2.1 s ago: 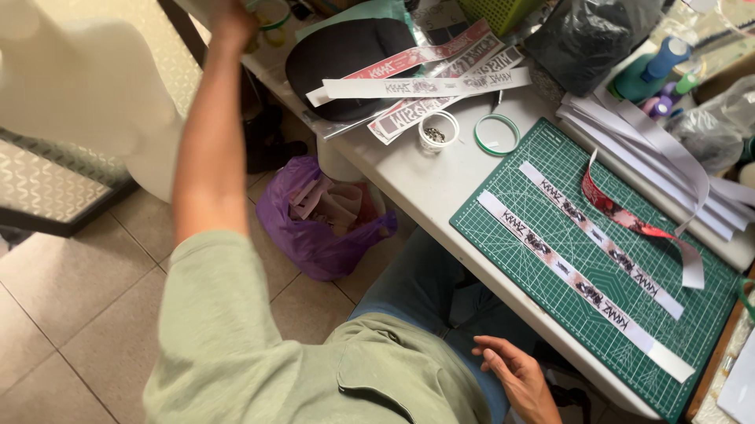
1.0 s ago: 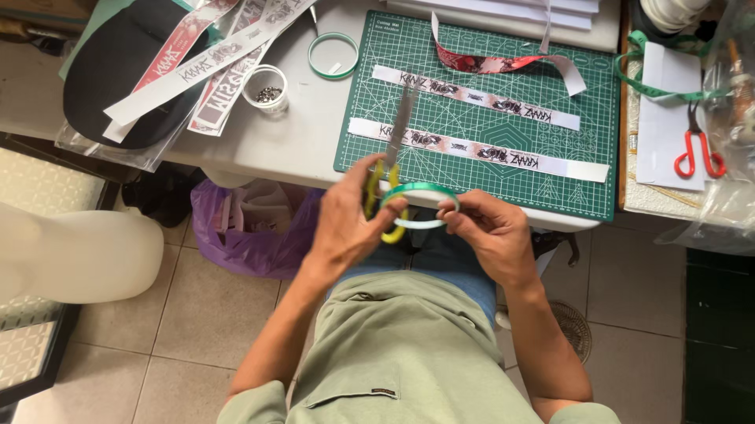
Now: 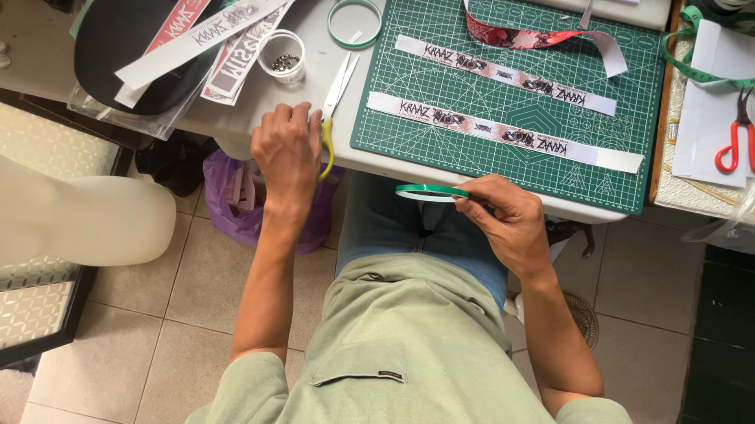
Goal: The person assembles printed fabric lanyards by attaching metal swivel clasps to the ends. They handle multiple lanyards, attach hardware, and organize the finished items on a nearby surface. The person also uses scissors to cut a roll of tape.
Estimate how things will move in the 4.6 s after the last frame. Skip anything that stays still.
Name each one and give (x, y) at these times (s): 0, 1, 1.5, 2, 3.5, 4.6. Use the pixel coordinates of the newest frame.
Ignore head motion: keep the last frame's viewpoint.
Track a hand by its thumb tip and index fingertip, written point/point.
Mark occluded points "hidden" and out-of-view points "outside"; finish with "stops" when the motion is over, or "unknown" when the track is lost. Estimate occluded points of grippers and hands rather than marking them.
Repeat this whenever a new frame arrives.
yellow-handled scissors: (327, 117) (324, 117) (324, 117) (324, 117) (322, 105) (447, 148)
thin green tape roll: (432, 193) (428, 212) (424, 227) (421, 275) (313, 243) (368, 244)
left hand: (318, 115)/(308, 105) (418, 218)/(421, 202) (423, 233)/(433, 218) (416, 255)/(441, 251) (332, 242)/(299, 184) (389, 254)/(367, 185)
right hand: (461, 205)/(457, 191) (446, 213)/(450, 208) (448, 215)/(452, 212) (432, 221)/(436, 216) (336, 165)/(317, 150) (431, 205)/(427, 170)

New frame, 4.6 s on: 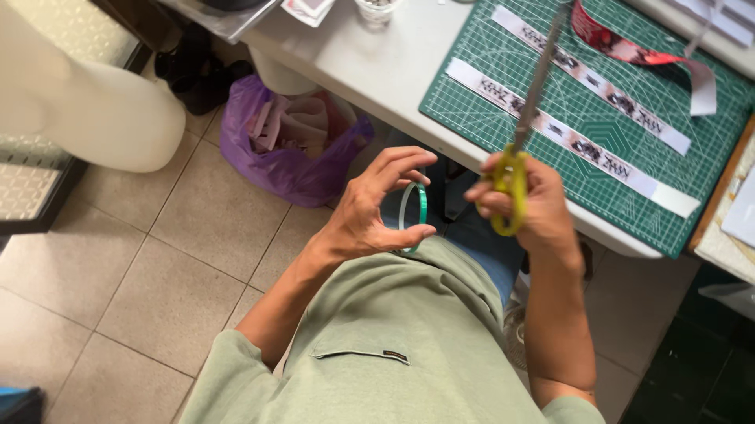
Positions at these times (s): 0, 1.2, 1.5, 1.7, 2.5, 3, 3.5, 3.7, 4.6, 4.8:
yellow-handled scissors: (518, 141) (496, 211) (493, 159) (479, 135) (523, 183) (510, 173) (518, 206) (537, 213) (501, 204) (501, 208)
thin green tape roll: (413, 217) (390, 224) (395, 208) (406, 215) (418, 226) (422, 217) (425, 208) (430, 217) (435, 202) (457, 238)
left hand: (430, 232)/(431, 157) (406, 239)/(419, 158) (421, 236)/(409, 145) (427, 245)/(409, 141) (422, 233)/(461, 178) (420, 213)/(470, 161) (429, 217)/(466, 153) (444, 242)/(446, 146) (452, 241)/(481, 218) (455, 259)/(473, 202)
right hand: (482, 195)/(483, 159) (511, 256)/(496, 223) (463, 210)/(467, 170) (440, 183)/(453, 147) (473, 191)/(495, 182) (465, 182)/(487, 174) (478, 219)/(496, 206) (484, 237)/(507, 212) (459, 226)/(484, 199) (461, 230)/(482, 206)

